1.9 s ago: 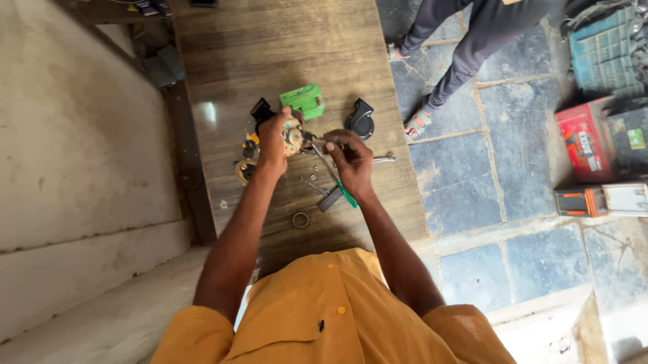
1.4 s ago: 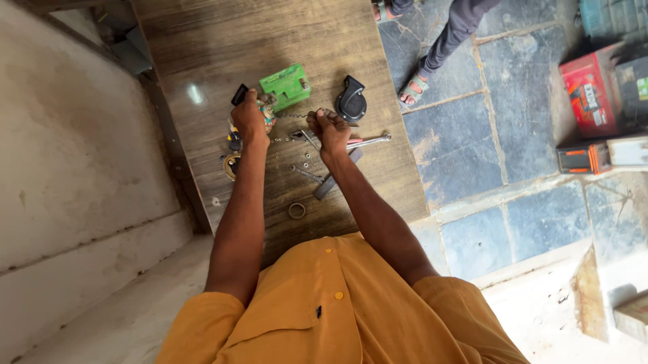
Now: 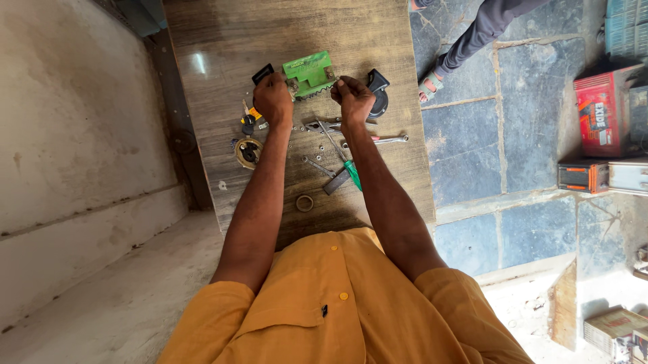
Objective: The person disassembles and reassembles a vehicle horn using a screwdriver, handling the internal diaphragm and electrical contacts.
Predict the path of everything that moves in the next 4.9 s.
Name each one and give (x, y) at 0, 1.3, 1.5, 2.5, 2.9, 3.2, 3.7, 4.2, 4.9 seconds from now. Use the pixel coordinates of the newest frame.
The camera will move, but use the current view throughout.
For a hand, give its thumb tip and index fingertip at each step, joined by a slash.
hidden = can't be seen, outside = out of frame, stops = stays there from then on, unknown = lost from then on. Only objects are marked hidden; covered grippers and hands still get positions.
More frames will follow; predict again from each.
round brass horn body with metal diaphragm: (290, 91) (291, 88) (291, 88) (237, 142) (241, 145) (238, 146) (239, 147) (243, 147) (247, 144)
green-handled screwdriver: (344, 160) (344, 160) (344, 160) (331, 185) (272, 279) (261, 284) (273, 262) (290, 238) (309, 212)
twisted black wire: (316, 93) (314, 92) (314, 91) (277, 165) stops
left hand: (274, 74)/(281, 77) (275, 71)/(284, 79) (275, 67)/(286, 83) (214, 119)/(240, 118) (224, 125)/(248, 121) (216, 124)/(244, 123) (220, 128)/(245, 126) (232, 129)/(252, 126) (237, 128)/(255, 124)
right hand: (340, 81)/(341, 77) (339, 76)/(340, 72) (337, 78)/(337, 73) (340, 175)/(344, 165) (324, 215)/(319, 197) (309, 222)/(302, 203) (310, 226)/(304, 205) (323, 225)/(314, 203) (325, 215)/(324, 194)

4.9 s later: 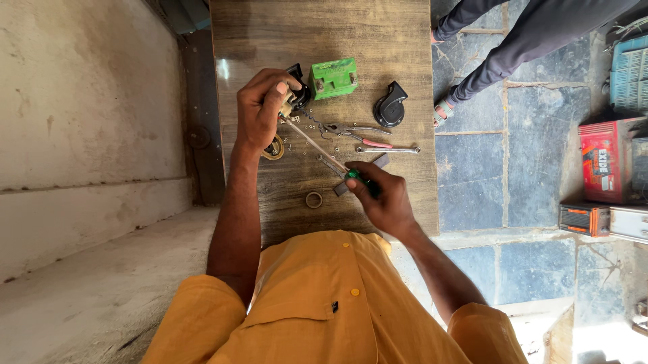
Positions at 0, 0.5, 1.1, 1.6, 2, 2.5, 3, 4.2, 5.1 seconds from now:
round brass horn body with metal diaphragm: (287, 104) (289, 105) (281, 105) (301, 94) (310, 90) (313, 84) (314, 84) (316, 84) (304, 92)
green-handled screwdriver: (339, 166) (336, 169) (350, 173) stops
twisted black wire: (314, 121) (314, 121) (314, 121) (338, 90) (346, 78) (348, 75) (347, 77) (352, 74) (329, 102)
left hand: (282, 85)/(296, 88) (284, 87)/(297, 90) (272, 79)/(290, 84) (293, 68)/(306, 79) (297, 63)/(312, 74) (298, 61)/(311, 74) (301, 61)/(314, 74) (301, 61)/(313, 73) (294, 65)/(309, 75)
right hand: (349, 181)/(349, 162) (345, 180)/(341, 167) (346, 172)/(353, 158) (352, 105)/(354, 98) (360, 92)/(364, 89) (359, 82)/(360, 79) (360, 78)/(359, 78) (359, 77)/(358, 77) (351, 118)/(359, 108)

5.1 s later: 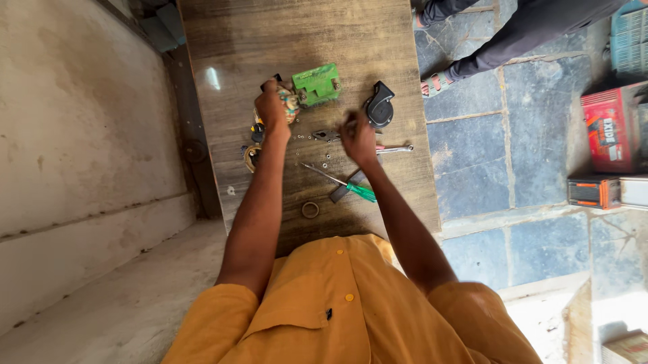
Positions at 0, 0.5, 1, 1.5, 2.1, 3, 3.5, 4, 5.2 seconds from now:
round brass horn body with metal diaphragm: (288, 104) (245, 135) (247, 142) (249, 140) (249, 137) (258, 139) (258, 135) (268, 139) (288, 101)
green-handled screwdriver: (344, 184) (344, 183) (308, 197) (306, 196) (313, 191) (323, 198) (321, 192) (326, 191) (338, 174)
twisted black wire: (296, 138) (262, 190) (262, 190) (262, 190) (262, 190) (262, 190) (262, 190) (262, 190) (315, 110)
left hand: (273, 79)/(290, 87) (223, 114)/(248, 108) (229, 126)/(258, 120) (232, 124)/(260, 119) (240, 121)/(260, 117) (253, 125)/(269, 122) (252, 121)/(269, 120) (261, 126)/(277, 126) (274, 74)/(287, 85)
right hand: (339, 124)/(346, 112) (344, 193)/(343, 177) (317, 215)/(310, 195) (316, 215)/(310, 196) (329, 209)/(317, 194) (330, 203)/(326, 191) (335, 201)/(330, 195) (339, 199)/(331, 189) (337, 112)/(338, 103)

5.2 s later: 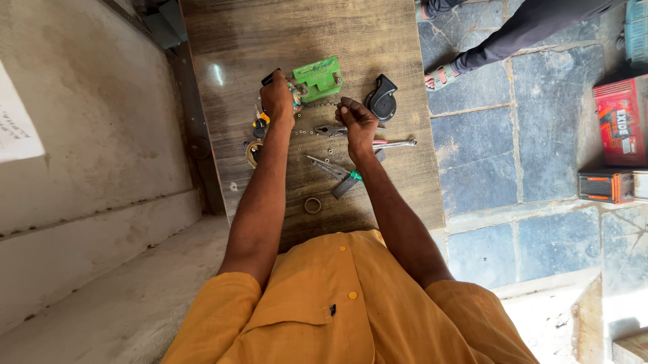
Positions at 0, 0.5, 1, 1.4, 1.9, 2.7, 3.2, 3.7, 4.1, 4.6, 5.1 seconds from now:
right hand: (343, 108)/(343, 99) (345, 89)/(348, 84) (345, 81)/(345, 78) stops

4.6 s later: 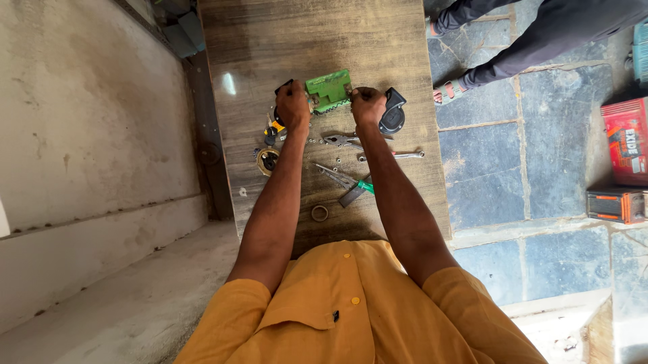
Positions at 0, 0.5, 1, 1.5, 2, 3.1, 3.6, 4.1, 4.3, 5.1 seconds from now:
round brass horn body with metal diaphragm: (309, 103) (312, 103) (304, 110) (296, 168) (327, 209) (278, 161) (278, 166) (280, 161) (281, 161) (321, 187)
green-handled screwdriver: (352, 181) (352, 181) (352, 181) (352, 181) hidden (356, 211) (323, 236) (327, 235) (327, 241) (355, 218)
twisted black wire: (333, 107) (335, 107) (333, 113) (338, 181) (352, 258) (307, 197) (307, 197) (307, 197) (307, 197) hidden
left hand: (297, 82)/(300, 89) (301, 79)/(302, 90) (291, 87)/(298, 91) (263, 132)/(307, 140) (310, 178)/(342, 169) (270, 142)/(288, 145) (269, 145)/(288, 149) (275, 144)/(286, 140) (278, 143)/(288, 140) (339, 185)/(329, 153)
right hand: (354, 90)/(356, 91) (354, 90)/(354, 91) (357, 98)/(357, 98) (317, 210)/(350, 165) (322, 231)/(343, 187) (363, 222)/(361, 201) (341, 242)/(336, 222) (349, 235)/(337, 219) (343, 236)/(336, 214) (362, 195)/(367, 181)

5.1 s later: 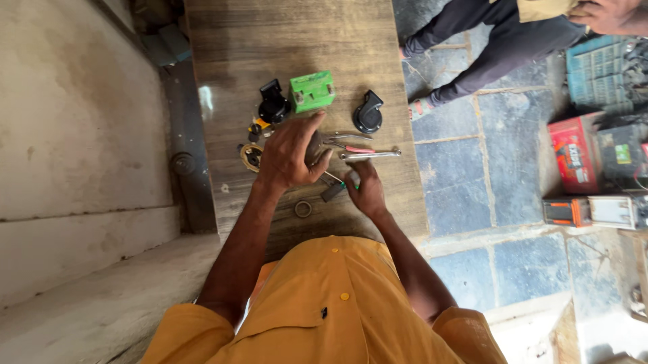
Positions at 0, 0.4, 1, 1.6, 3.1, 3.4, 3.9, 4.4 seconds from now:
round brass horn body with metal diaphragm: (311, 150) (337, 163) (334, 141) (308, 154) (343, 142) (333, 151) (322, 152) (318, 146)
left hand: (327, 149)/(319, 114) (352, 171)/(348, 127) (336, 187)/(325, 101) (287, 183)/(323, 126) (320, 160)/(332, 114) (309, 165)/(334, 126) (304, 166)/(324, 122) (302, 162)/(318, 116)
right hand: (344, 174)/(350, 160) (342, 153)/(339, 150) (361, 145)/(361, 146) (337, 181)/(359, 144) (337, 163)/(353, 128) (320, 174)/(347, 130) (305, 182)/(327, 132) (301, 183)/(312, 157)

